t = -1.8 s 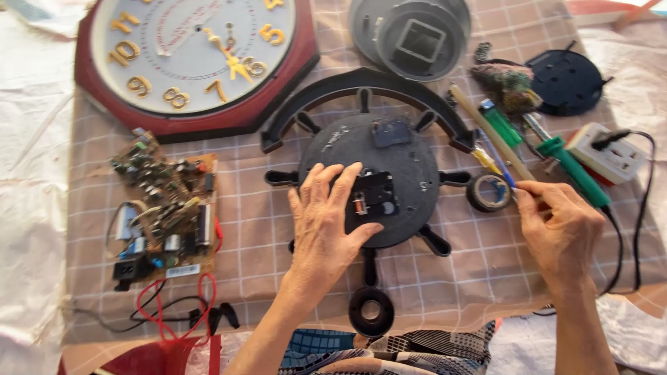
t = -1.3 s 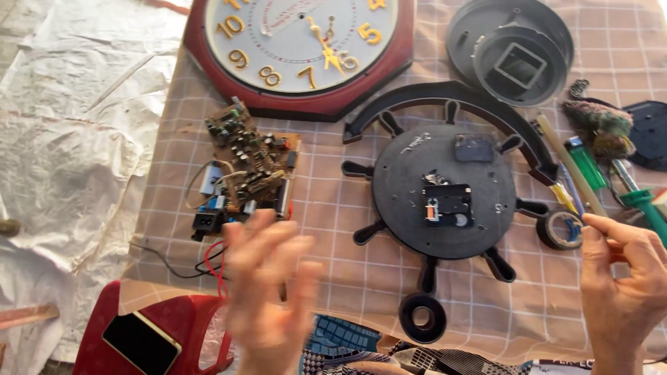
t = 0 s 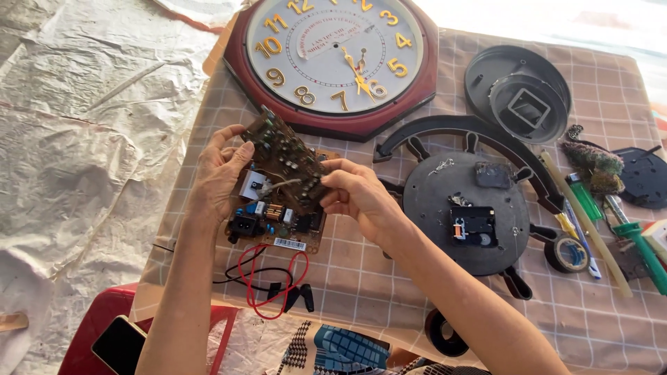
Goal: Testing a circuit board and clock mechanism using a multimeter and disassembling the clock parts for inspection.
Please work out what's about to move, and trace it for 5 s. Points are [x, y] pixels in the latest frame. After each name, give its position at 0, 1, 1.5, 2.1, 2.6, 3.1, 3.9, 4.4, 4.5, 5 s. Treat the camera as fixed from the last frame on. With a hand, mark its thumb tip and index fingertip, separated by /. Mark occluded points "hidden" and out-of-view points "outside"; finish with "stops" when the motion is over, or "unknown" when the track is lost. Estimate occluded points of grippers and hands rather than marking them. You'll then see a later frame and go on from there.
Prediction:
narrow brown circuit board: [289, 156] [379, 99] [372, 104] [377, 105] hidden hidden hidden hidden hidden hidden
square power circuit board with barcode: [279, 208] [279, 208] [301, 193] [312, 186] [361, 96] [373, 109] stops
black digital multimeter: hidden hidden hidden hidden [282, 195] [281, 198] [302, 207] [304, 205] stops
red test probe: [331, 210] [331, 210] [331, 210] [331, 210] [331, 210] [331, 210] [405, 187] [623, 220] [607, 227] [508, 225]
left hand: [251, 145]/[242, 132] [253, 165]/[258, 163] [278, 218]/[250, 169] [263, 183]/[254, 163] [266, 163]/[257, 142] [254, 201]/[246, 186] [281, 228]/[275, 208] [276, 224]/[273, 208] [276, 224]/[272, 209] [278, 221]/[278, 212]
right hand: [324, 180]/[316, 168] [408, 113]/[408, 109] [399, 129]/[400, 112] [343, 193]/[340, 195] [389, 99]/[394, 93] [398, 112]/[408, 103] [410, 200]/[390, 191] [651, 246]/[639, 259] [634, 234]/[616, 242] [524, 218]/[524, 227]

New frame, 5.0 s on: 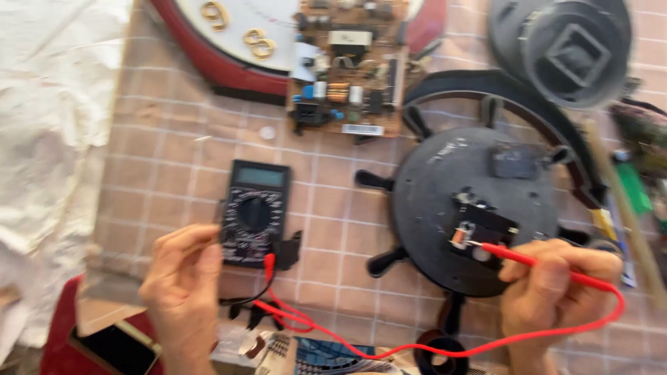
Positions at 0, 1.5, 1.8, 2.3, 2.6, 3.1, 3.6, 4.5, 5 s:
red test probe: [532, 261] [516, 254] [509, 252] [505, 250] [503, 247] [500, 246] [498, 247] [505, 252] [506, 259]
left hand: [213, 245]/[213, 232] [262, 223]/[246, 207] [261, 222]/[247, 207] [249, 221]/[244, 199] [243, 219]/[247, 199] [241, 218]/[245, 198] [239, 217]/[244, 199] [225, 222]/[237, 208] [241, 224]/[240, 205]
right hand: [559, 257]/[554, 260] [538, 251]/[540, 256] [537, 246]/[537, 249] [537, 240]/[523, 247] [539, 244]/[520, 254] [544, 238]/[514, 254] [542, 239]/[511, 253] [534, 241]/[519, 248] [533, 239]/[527, 242]

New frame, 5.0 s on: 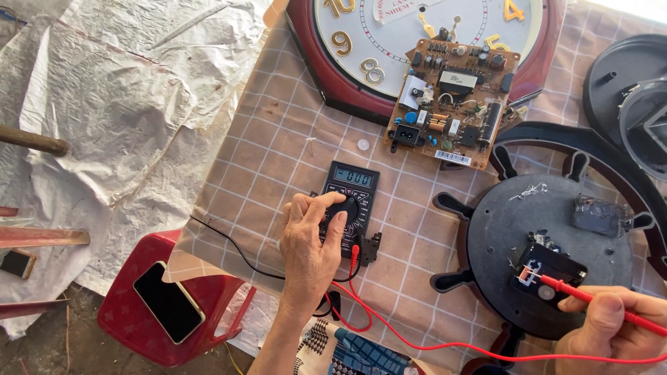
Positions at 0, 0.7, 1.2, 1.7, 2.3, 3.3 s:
left hand: [340, 213]/[341, 197] [344, 213]/[347, 196] [341, 210]/[348, 197] [332, 209]/[337, 205] [354, 206]/[335, 210] [353, 204]/[341, 213]
right hand: [616, 289]/[606, 293] [613, 287]/[592, 293] [613, 287]/[580, 297] [614, 289]/[587, 294] [615, 291]/[590, 295] [614, 292]/[592, 295]

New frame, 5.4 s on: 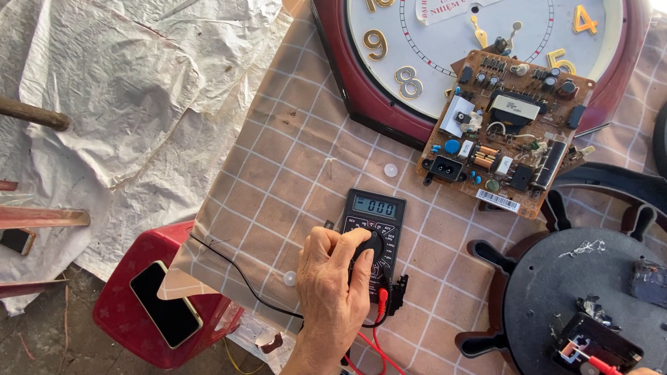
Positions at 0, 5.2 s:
left hand: [367, 251]/[368, 233] [375, 237]/[362, 250]
right hand: [635, 299]/[663, 304] outside

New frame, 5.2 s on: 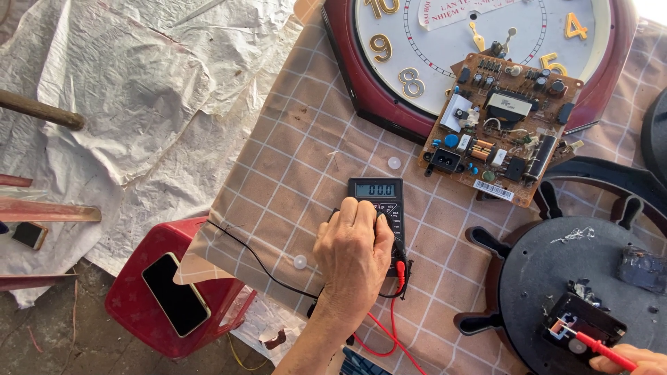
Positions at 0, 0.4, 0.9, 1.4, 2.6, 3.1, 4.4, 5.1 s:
red test probe: [608, 352] [610, 353] [613, 351] [614, 352] [632, 370] outside stops
left hand: [382, 217]/[371, 228] [385, 229]/[375, 218] [378, 227]/[378, 219] [392, 238]/[383, 228] [400, 243]/[374, 253] [389, 253]/[386, 237] [386, 250]/[394, 233] [403, 237]/[381, 243]
right hand: outside [628, 359]/[604, 372] [625, 344]/[598, 364] [658, 348]/[605, 366] outside/[652, 372] outside stops

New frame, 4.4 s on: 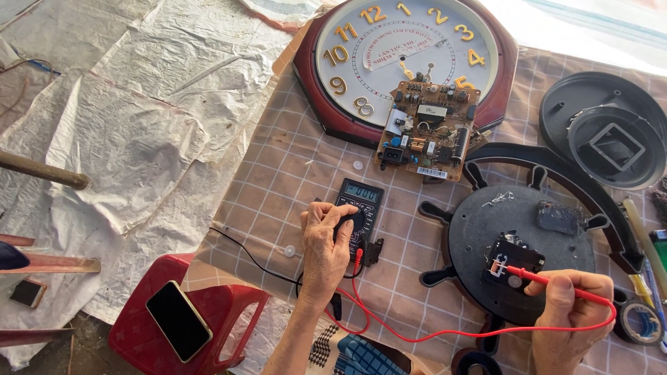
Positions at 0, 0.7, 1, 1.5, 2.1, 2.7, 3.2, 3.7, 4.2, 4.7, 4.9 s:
red test probe: [542, 280] [543, 280] [543, 280] [543, 283] [589, 289] [460, 302] [399, 263] [339, 199] [334, 192] [331, 194] [327, 193]
left hand: [351, 222]/[355, 208] [364, 213]/[347, 219] [361, 209]/[347, 221] [360, 210]/[347, 221] [358, 216]/[349, 218] [472, 363]/[444, 295] [375, 274]/[388, 255] [315, 220]/[324, 211] [309, 229]/[312, 213] [311, 228]/[310, 211] [309, 229]/[305, 209]
right hand: [564, 271]/[559, 279] [565, 272]/[558, 280] [565, 273]/[558, 281] [564, 274]/[557, 282] [615, 289]/[602, 289] [453, 306]/[448, 288] [459, 323]/[453, 298] outside/[556, 359] outside outside outside

